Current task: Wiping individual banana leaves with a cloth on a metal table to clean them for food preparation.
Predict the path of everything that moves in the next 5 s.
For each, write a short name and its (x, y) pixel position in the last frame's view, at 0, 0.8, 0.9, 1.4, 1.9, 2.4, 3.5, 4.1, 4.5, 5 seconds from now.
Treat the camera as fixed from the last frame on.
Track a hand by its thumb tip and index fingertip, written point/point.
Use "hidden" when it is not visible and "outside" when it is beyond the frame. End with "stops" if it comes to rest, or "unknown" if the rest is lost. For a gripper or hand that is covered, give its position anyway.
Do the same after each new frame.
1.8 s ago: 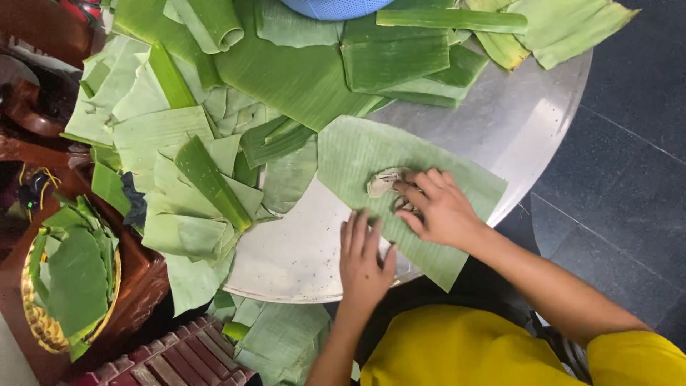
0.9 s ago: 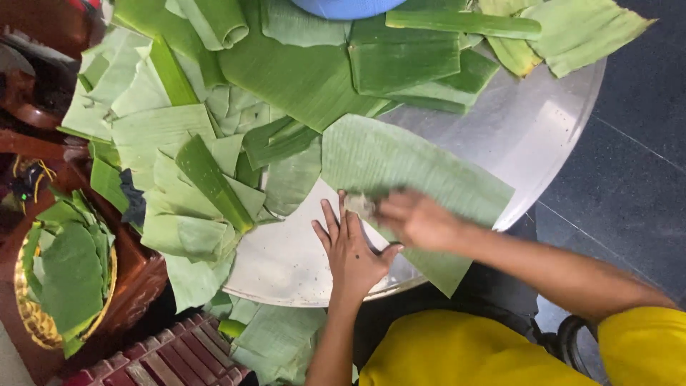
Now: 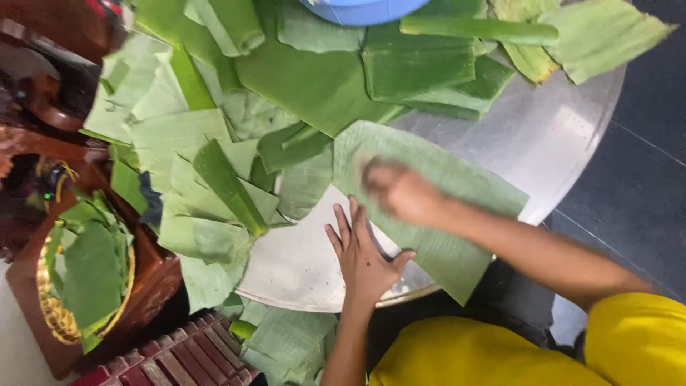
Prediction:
crumpled beige cloth: (368, 172) (357, 137) (347, 184) (389, 120) (400, 248) (489, 135) (546, 107) (547, 101) (512, 134) (332, 163)
banana leaf with tapered end: (431, 206) (432, 206) (429, 203) (426, 202) (428, 198) (431, 205) (440, 226) (392, 185) (416, 181) (418, 158)
left hand: (416, 258)/(363, 205) (408, 246)/(367, 213) (409, 247)/(363, 208) (411, 247)/(359, 204) (379, 243)/(358, 204) (430, 254)/(430, 252) (479, 284)/(490, 265) (346, 234)/(322, 244) (367, 295)/(357, 285) (370, 284)/(370, 270)
right hand: (376, 183)/(377, 180) (361, 163)/(364, 162) (365, 183)/(368, 180) (395, 158)/(393, 152) (421, 275)/(420, 274) (486, 168)/(480, 159) (543, 133)/(534, 116) (543, 127)/(542, 108) (514, 144)/(507, 142) (339, 166)/(346, 178)

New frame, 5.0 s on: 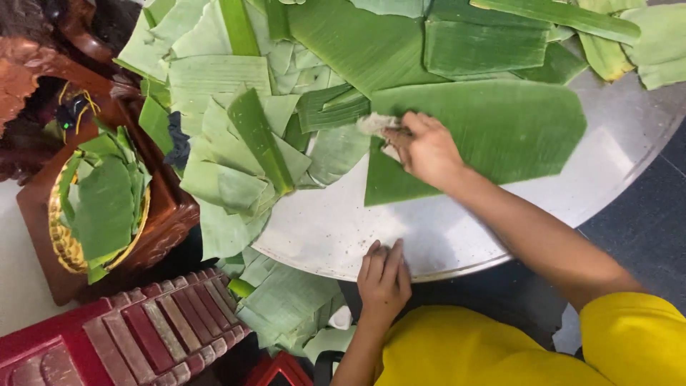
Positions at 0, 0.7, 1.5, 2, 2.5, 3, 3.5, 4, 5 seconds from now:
crumpled beige cloth: (381, 130) (358, 205) (479, 140) (460, 173) (419, 200) (429, 162) (397, 127) (561, 120) (601, 139)
banana leaf with tapered end: (474, 137) (460, 160) (454, 165) (459, 164) (460, 162) (455, 167) (457, 169) (458, 167) (366, 152)
left hand: (399, 258)/(401, 244) (402, 250)/(396, 235) (397, 234)/(402, 225) (397, 236)/(399, 226) (398, 238)/(398, 228) (395, 240)/(394, 233) (397, 237)/(397, 235) (401, 231)/(385, 217) (350, 206)/(337, 190)
right hand: (388, 133)/(392, 148) (385, 218)/(363, 211) (485, 155)/(492, 164) (469, 190)/(473, 194) (437, 203)/(435, 199) (432, 192)/(420, 194) (410, 148)/(404, 143) (567, 148)/(563, 124) (646, 135)/(643, 122)

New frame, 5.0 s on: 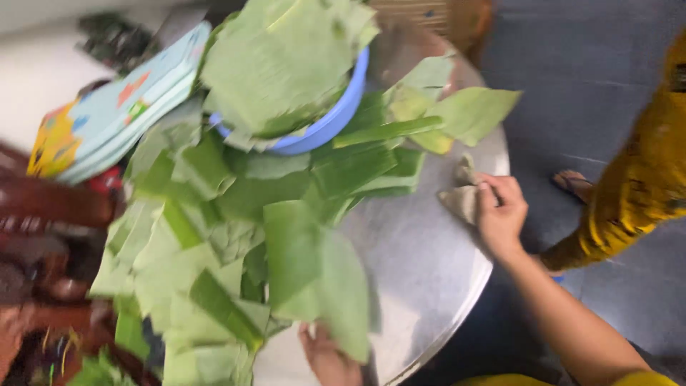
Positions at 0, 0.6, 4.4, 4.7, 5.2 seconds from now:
crumpled beige cloth: (462, 197) (356, 288) (392, 208) stops
rectangular banana leaf: (268, 73) hidden (272, 79) (259, 79) (249, 75)
left hand: (322, 332)/(305, 323) (385, 355)/(375, 346) (363, 356)/(352, 345) (368, 356)/(358, 345) (363, 355)/(356, 343)
right hand: (485, 183)/(477, 177) (377, 321)/(366, 310) (329, 76)/(316, 73) (308, 92)/(309, 97) (287, 90)/(285, 92)

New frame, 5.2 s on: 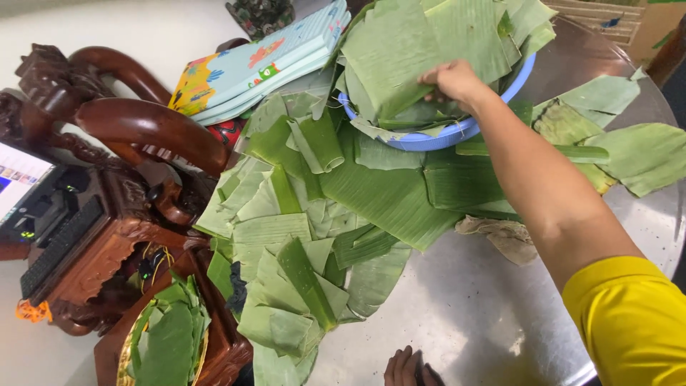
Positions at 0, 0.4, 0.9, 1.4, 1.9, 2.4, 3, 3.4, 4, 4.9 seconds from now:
crumpled beige cloth: (502, 236) (502, 236) (502, 236) (502, 236) (502, 236) (502, 236) (502, 236) (502, 236) (502, 236) (533, 281)
rectangular banana leaf: (394, 59) (395, 83) (449, 290) (454, 285) (484, 290) (483, 301) (471, 296) (469, 298) (472, 299) (474, 304)
left hand: (423, 365)/(418, 351) (422, 359)/(420, 349) (448, 354)/(415, 331) (482, 362)/(476, 335) (475, 324)/(471, 322) (575, 287)/(584, 258) (567, 287)/(582, 253) (569, 288)/(583, 258) (563, 321)/(587, 284) (546, 379)/(528, 349)
right hand: (423, 80)/(419, 82) (407, 85)/(392, 87) (536, 274)/(509, 268) (498, 337)/(496, 315) (606, 332)/(610, 306) (588, 262)/(589, 235) (585, 302)/(591, 289) (587, 296)/(603, 283) outside (555, 297)/(548, 290)

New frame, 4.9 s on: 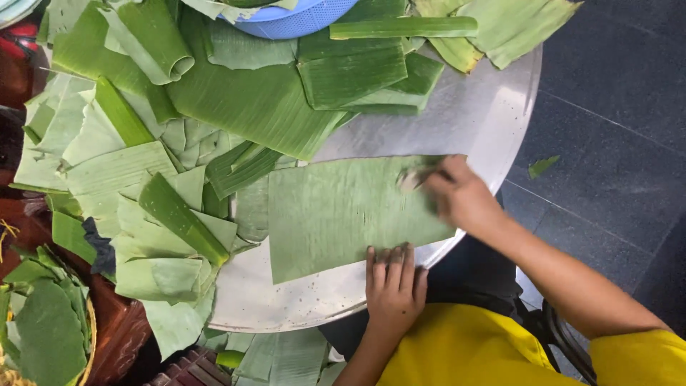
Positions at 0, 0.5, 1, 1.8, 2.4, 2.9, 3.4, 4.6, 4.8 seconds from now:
crumpled beige cloth: (415, 180) (379, 163) (343, 216) hidden hidden hidden (276, 258) (346, 209) (345, 248)
rectangular banana leaf: (362, 214) (363, 209) (365, 207) (303, 238) hidden hidden (367, 205) (373, 206) (374, 203)
left hand: (424, 268)/(411, 246) (414, 273)/(409, 252) (366, 279)/(365, 264) (336, 275)/(329, 263) unknown
right hand: (433, 192)/(428, 186) (401, 180)/(398, 175) (359, 215)/(355, 213) unknown

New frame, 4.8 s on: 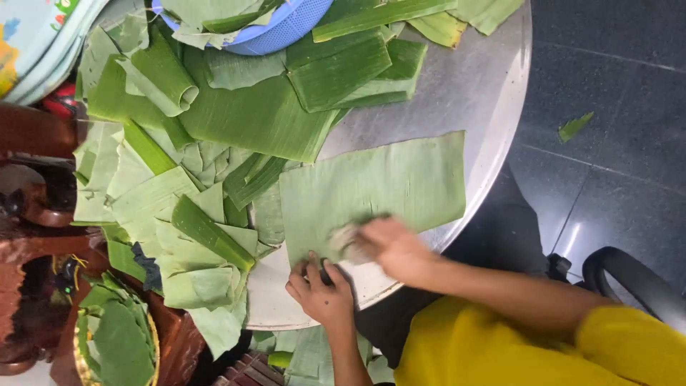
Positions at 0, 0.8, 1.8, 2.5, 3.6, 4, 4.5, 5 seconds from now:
crumpled beige cloth: (352, 242) (298, 236) hidden (350, 220) (338, 237) (335, 242) (325, 173) (327, 177)
rectangular banana leaf: (373, 195) (406, 162) (346, 178) (349, 189) (369, 208) (370, 208) (386, 220) (389, 217)
left hand: (324, 261)/(313, 255) (336, 267)/(313, 251) (317, 230)/(321, 225) (386, 284)/(383, 276) (386, 277)/(384, 262) (388, 271)/(384, 263) (330, 241)/(298, 228) (316, 232)/(308, 221)
right hand: (373, 241)/(363, 247) (321, 231)/(292, 228) (486, 54)/(475, 46) (378, 256)/(368, 253) (355, 241)/(339, 237) (338, 248)/(331, 244) (341, 179)/(333, 176) (347, 182)/(339, 180)

